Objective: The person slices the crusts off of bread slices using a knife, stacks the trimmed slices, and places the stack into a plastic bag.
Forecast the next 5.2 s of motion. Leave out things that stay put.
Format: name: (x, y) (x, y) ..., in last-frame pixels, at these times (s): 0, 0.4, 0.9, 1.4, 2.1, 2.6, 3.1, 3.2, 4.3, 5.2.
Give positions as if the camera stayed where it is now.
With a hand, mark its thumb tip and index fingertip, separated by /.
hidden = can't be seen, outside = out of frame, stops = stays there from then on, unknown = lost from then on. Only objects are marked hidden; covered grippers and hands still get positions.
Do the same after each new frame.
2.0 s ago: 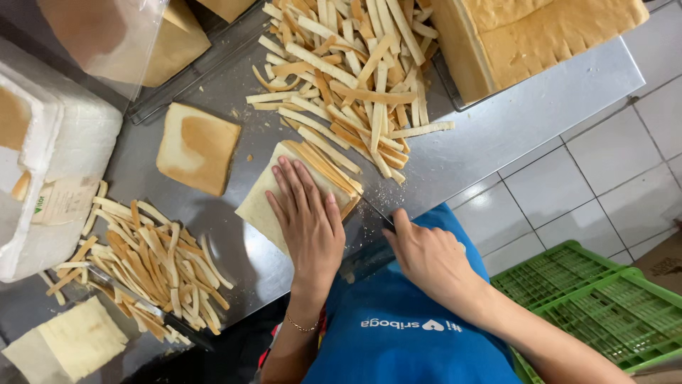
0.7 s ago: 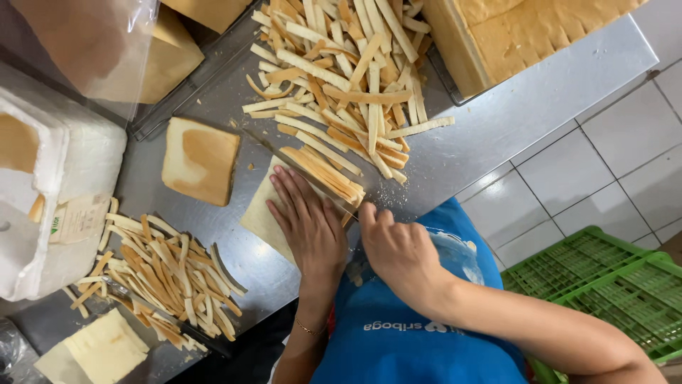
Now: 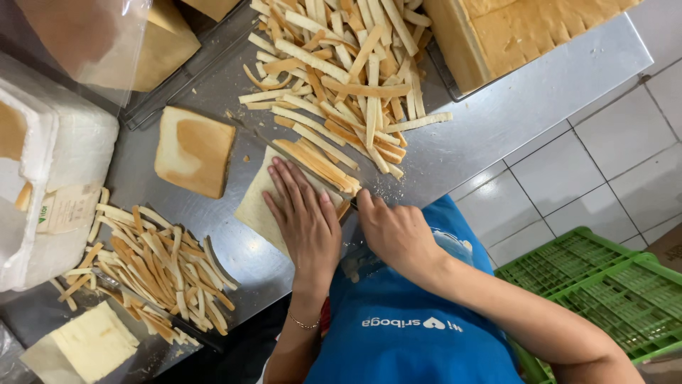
black-handled knife: (325, 183) (327, 184) (320, 178) (321, 180) (354, 206) (354, 204) (344, 194) (326, 181) (337, 188) (348, 197)
left hand: (324, 197)/(292, 167) (322, 198)/(292, 167) (323, 200)/(291, 169) (325, 201)/(293, 170) (291, 182)/(256, 157) (280, 168)/(263, 187) (281, 171)/(254, 188) (279, 173)/(253, 188) (275, 172)/(283, 175) (340, 204)/(304, 168)
right hand: (369, 215)/(370, 211) (373, 219)/(370, 210) (370, 215)/(366, 203) (371, 217)/(367, 207) (396, 245)/(397, 242) (385, 234)/(399, 242) (376, 225)/(388, 230) (364, 212)/(373, 218) (372, 222)/(374, 218) (398, 230)/(393, 235)

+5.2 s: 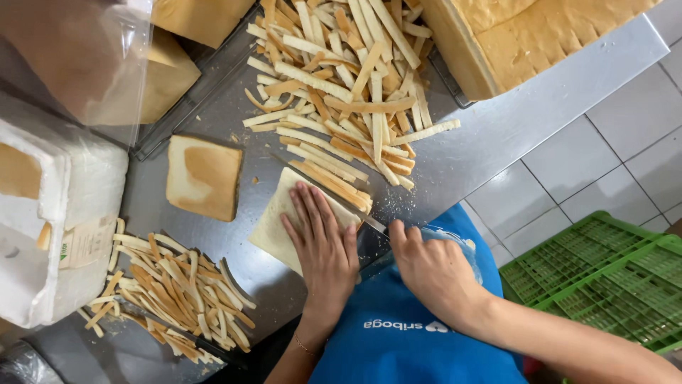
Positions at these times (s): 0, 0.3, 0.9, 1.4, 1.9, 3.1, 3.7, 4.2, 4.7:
black-handled knife: (360, 215) (359, 213) (350, 207) (338, 199) (370, 220) (376, 219) (338, 196) (356, 205) (374, 213)
right hand: (414, 246)/(409, 252) (408, 241)/(407, 248) (399, 239)/(389, 226) (390, 236)/(383, 223) (418, 250)/(414, 249) (424, 247)/(424, 256) (387, 228)/(380, 217) (398, 232)/(395, 228) (419, 241)/(418, 245)

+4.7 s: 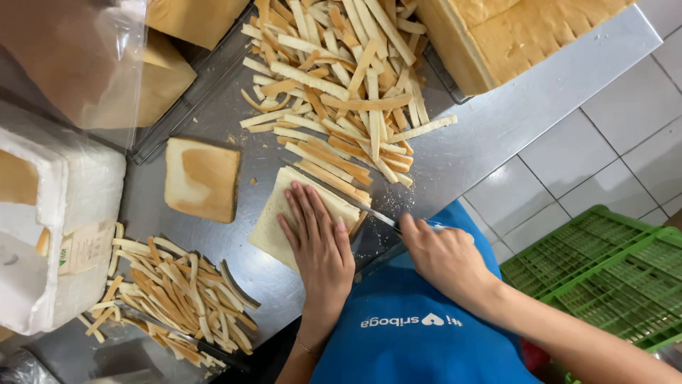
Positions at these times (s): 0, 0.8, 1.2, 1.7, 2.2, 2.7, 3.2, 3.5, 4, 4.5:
black-handled knife: (371, 211) (375, 212) (373, 216) (373, 215) (363, 215) (337, 200) (340, 205) (342, 206) (346, 207) (337, 207)
left hand: (341, 226)/(312, 192) (328, 225)/(295, 192) (263, 173)/(278, 168) (264, 175)/(274, 165) (260, 180)/(272, 174) (259, 181)/(268, 177) (256, 180)/(270, 178) (256, 179)/(267, 181) (248, 183)/(265, 183) (251, 187)/(267, 184)
right hand: (416, 238)/(415, 242) (390, 241)/(408, 241) (398, 248)/(413, 241) (395, 248)/(414, 245) (400, 241)/(405, 251) (381, 229)/(372, 208) (381, 235)/(378, 214) (390, 236)/(385, 236) (390, 237)/(385, 229) (378, 238)/(375, 224)

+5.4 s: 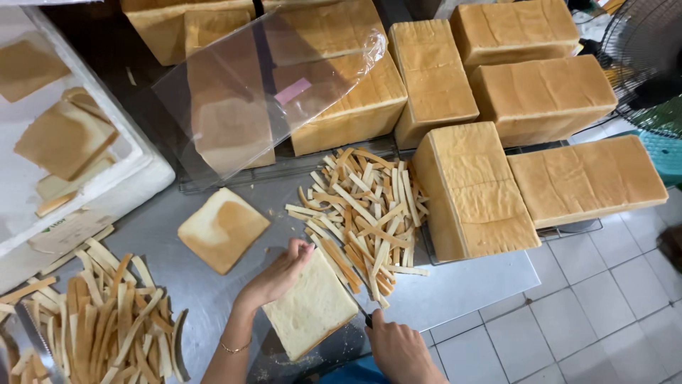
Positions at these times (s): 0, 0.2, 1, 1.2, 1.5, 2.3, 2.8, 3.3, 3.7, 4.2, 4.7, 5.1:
black-handled knife: (356, 302) (351, 299) (355, 303) (365, 310) (361, 303) (366, 310) (360, 299) (370, 311) (370, 314) (363, 303) (362, 294) (358, 292)
stack of white bread slices: (309, 302) (310, 302) (316, 298) (319, 295) (322, 296) (325, 295) (324, 294) (327, 296) (326, 295) (327, 293) (324, 297) (329, 295)
left hand: (309, 252)/(308, 263) (308, 251)/(308, 261) (319, 253)/(314, 263) (315, 249)/(312, 254) (316, 249)/(314, 252) (314, 248)/(314, 253) (314, 247)/(316, 250) (318, 247)/(319, 250) (318, 247)/(319, 252) (319, 246)/(323, 249) (314, 248)/(315, 249) (321, 247)/(323, 251)
right hand: (363, 335)/(376, 335) (362, 333)/(374, 330) (372, 334)/(379, 319) (381, 340)/(388, 338) (380, 341)/(384, 336) (396, 347)/(393, 353) (388, 338)/(381, 325) (398, 348)/(392, 341) (399, 351)/(393, 344) (387, 341)/(384, 332) (386, 332)/(381, 320) (383, 333)/(376, 329)

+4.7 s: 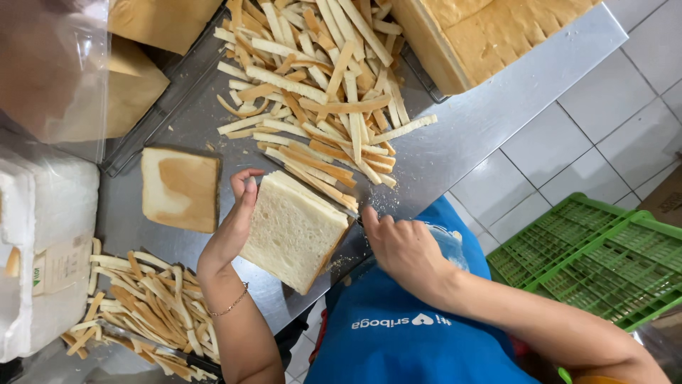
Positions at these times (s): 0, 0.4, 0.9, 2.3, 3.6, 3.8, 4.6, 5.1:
black-handled knife: (337, 205) (335, 200) (366, 223) (355, 212) (355, 213) (373, 224) (348, 209) (358, 217)
left hand: (244, 190)/(258, 180) (247, 190)/(265, 181) (245, 189)/(261, 181) (327, 224)/(276, 189) (335, 228)/(291, 194) stops
right hand: (380, 237)/(373, 221) (380, 235)/(376, 228) (408, 255)/(407, 242) (390, 234)/(395, 241) (394, 236)/(390, 233) (425, 251)/(424, 257) (391, 236)/(384, 224) (404, 246)/(397, 236)

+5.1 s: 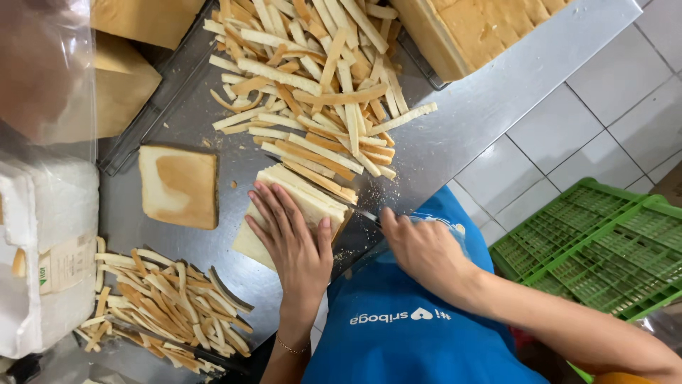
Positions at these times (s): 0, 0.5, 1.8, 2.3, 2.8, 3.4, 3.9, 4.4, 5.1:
black-handled knife: (354, 209) (372, 217) (374, 221) (377, 222) (366, 214) (347, 205) (329, 193) (343, 198) (349, 202)
right hand: (401, 238)/(394, 228) (412, 247)/(417, 244) (409, 251)/(424, 250) (408, 250)/(426, 249) (389, 243)/(407, 244) (388, 232)/(386, 232) (379, 221)/(374, 221) (384, 224)/(384, 227) (394, 233)/(386, 226)

